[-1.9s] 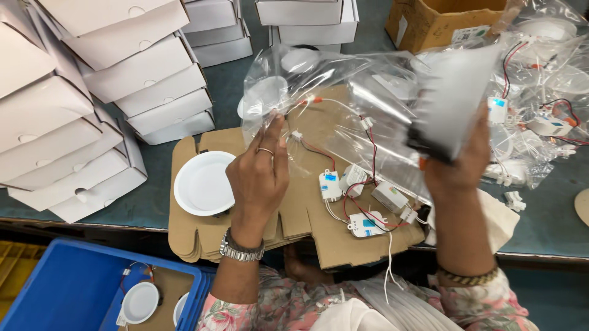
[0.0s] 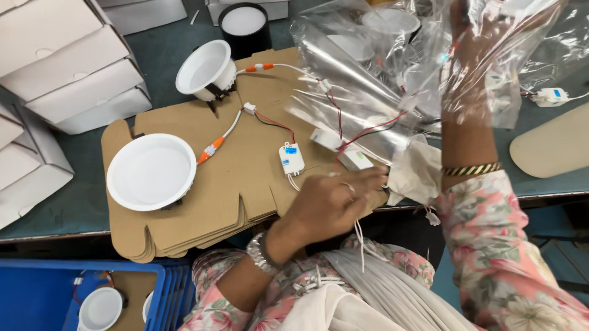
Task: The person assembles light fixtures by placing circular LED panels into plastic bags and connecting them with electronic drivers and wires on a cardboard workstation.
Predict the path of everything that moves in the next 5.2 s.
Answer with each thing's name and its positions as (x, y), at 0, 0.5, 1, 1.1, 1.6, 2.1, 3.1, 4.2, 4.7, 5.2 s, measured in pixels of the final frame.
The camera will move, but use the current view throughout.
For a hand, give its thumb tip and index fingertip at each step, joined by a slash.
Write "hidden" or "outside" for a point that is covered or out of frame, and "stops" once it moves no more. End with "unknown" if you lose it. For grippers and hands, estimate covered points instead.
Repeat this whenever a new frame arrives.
white LED driver with teal sticker: (354, 172) (354, 172) (354, 172) (354, 172) (320, 139) (309, 57) (260, 56) (257, 137) (280, 153) (288, 161)
white LED driver with multicolour label: (355, 159) (355, 159) (355, 159) (355, 159) (355, 159) (355, 159) (355, 159) (361, 100) (401, 157) (307, 89)
white Philips LED driver: (327, 140) (327, 140) (327, 140) (327, 140) (326, 128) (326, 118) (400, 31) (334, 121) stops
clear plastic bag: hidden (511, 62) hidden hidden hidden hidden hidden (457, 56) stops
small deep white downlight: (206, 70) (206, 70) (206, 70) (206, 70) (206, 70) (206, 70) (206, 70) (212, 77) (234, 81) (215, 77)
left hand: (362, 193)/(380, 177) (303, 159)/(308, 144) (313, 154)/(322, 146) (326, 164)/(340, 153) (327, 157)/(327, 141) (319, 68)/(309, 65) (256, 59)/(261, 62) (252, 130)/(252, 117) (272, 150)/(278, 140) (287, 162)/(290, 149)

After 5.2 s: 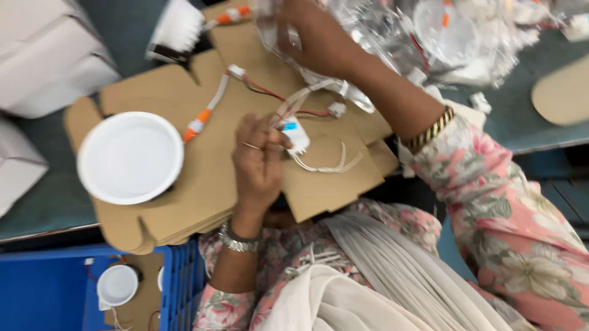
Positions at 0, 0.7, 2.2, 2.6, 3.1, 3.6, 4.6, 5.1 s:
white LED driver with teal sticker: (274, 136) (314, 133) (281, 165) (262, 154) stops
white LED driver with multicolour label: (291, 39) (270, 104) stops
small white terminal connector: (480, 103) (480, 103) (480, 103) (480, 103) (480, 103) (480, 103) (497, 104) (365, 148)
left hand: (274, 135)/(276, 118) (323, 159)/(313, 107) (287, 171)/(288, 154) (330, 149)/(316, 110) (342, 156)/(342, 146) (344, 188)/(343, 183) (330, 159)/(325, 158) (330, 162)/(329, 157)
right hand: (281, 35)/(275, 13) (324, 150)/(319, 121) (379, 103)/(372, 103) (351, 115)/(350, 118) (362, 147)/(359, 142) (368, 187)/(363, 181) (490, 111)/(495, 102) (354, 161)/(353, 144)

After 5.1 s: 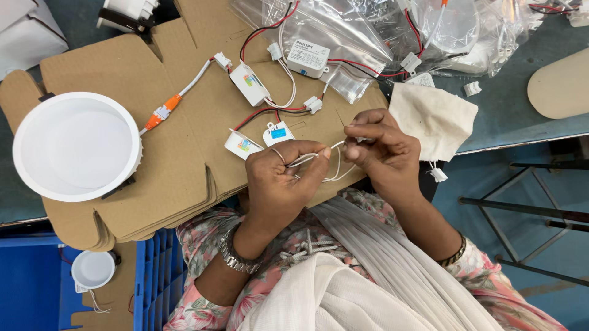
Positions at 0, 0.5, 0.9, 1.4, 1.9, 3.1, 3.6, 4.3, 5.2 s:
small white terminal connector: (363, 138) (361, 137) (360, 137) (355, 142) (350, 145) (347, 146) (347, 146) (350, 143) (348, 140)
left hand: (324, 155)/(323, 148) (327, 158)/(325, 153) (323, 157)/(319, 154) (326, 159)/(321, 154) (328, 166)/(324, 160) (329, 153)/(328, 142) (326, 151)/(323, 147) (332, 158)/(330, 152) (335, 156)/(331, 151)
right hand: (349, 151)/(350, 133) (347, 154)/(346, 148) (364, 142)/(353, 111) (360, 151)/(351, 125) (350, 157)/(353, 118) (353, 147)/(348, 136) (355, 148)/(348, 136) (352, 147)/(368, 130) (350, 143)/(368, 133)

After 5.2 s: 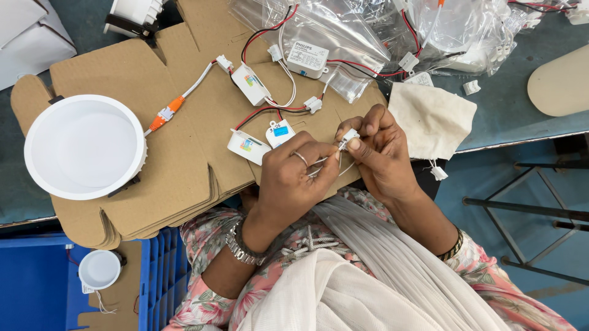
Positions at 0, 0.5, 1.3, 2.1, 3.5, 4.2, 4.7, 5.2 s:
white LED driver with teal sticker: (248, 147) (248, 147) (214, 143) stops
white LED driver with blue stickers: (281, 134) (281, 134) (281, 134) (292, 153) (309, 156) hidden hidden hidden
small white terminal connector: (349, 139) (347, 141) (196, 154) (122, 217) stops
left hand: (335, 155)/(331, 149) (328, 153)/(325, 148) (153, 146)/(182, 159) (286, 171)/(310, 137) (330, 167)/(313, 134) (308, 155)/(303, 130) (301, 156)/(318, 132) (300, 156)/(313, 137)
right hand: (351, 142)/(368, 132) (345, 149)/(366, 141) (383, 124)/(388, 119) (381, 127)/(386, 119) (335, 148)/(335, 133) (357, 139)/(357, 138) (375, 136)/(372, 133) (373, 156)/(371, 153)

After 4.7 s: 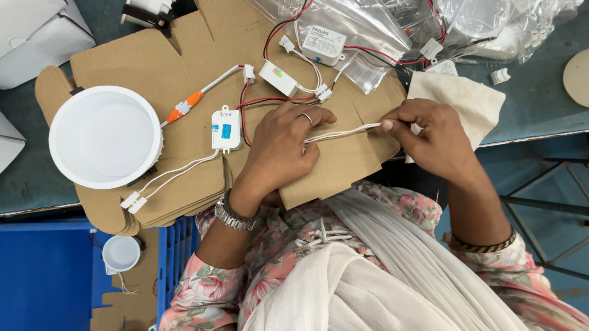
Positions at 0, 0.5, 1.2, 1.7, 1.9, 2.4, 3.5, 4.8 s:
left hand: (311, 144)/(328, 120) (309, 144)/(323, 124) (372, 136)/(369, 131) (368, 128)/(364, 126) (368, 129)/(364, 127) (369, 130)/(367, 123) (372, 127)/(369, 124) (371, 125)/(366, 120)
right hand: (388, 124)/(384, 121) (384, 144)/(383, 142) (401, 128)/(398, 127) (393, 137)/(398, 119) (395, 129)/(400, 117) (395, 127)/(395, 119) (390, 123)/(389, 121) (389, 121)/(383, 115)

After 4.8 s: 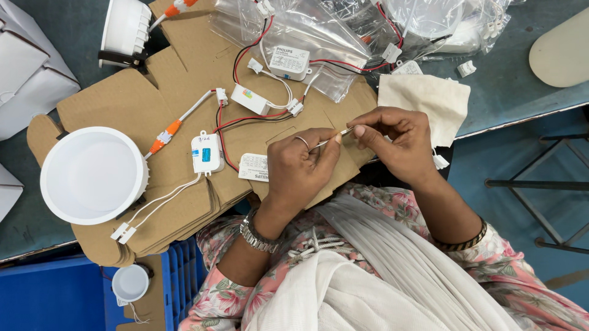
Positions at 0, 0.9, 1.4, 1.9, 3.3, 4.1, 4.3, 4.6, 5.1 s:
small white terminal connector: (467, 68) (467, 68) (467, 68) (467, 68) (472, 59) (351, 129) (350, 128) (348, 129) (345, 128)
right hand: (359, 129)/(353, 124) (368, 126)/(355, 132) (361, 130)/(353, 137) (357, 132)/(351, 138) (469, 64)/(478, 57) (358, 138)/(355, 116) (356, 137)/(358, 106) (351, 137)/(362, 106) (351, 135)/(348, 117)

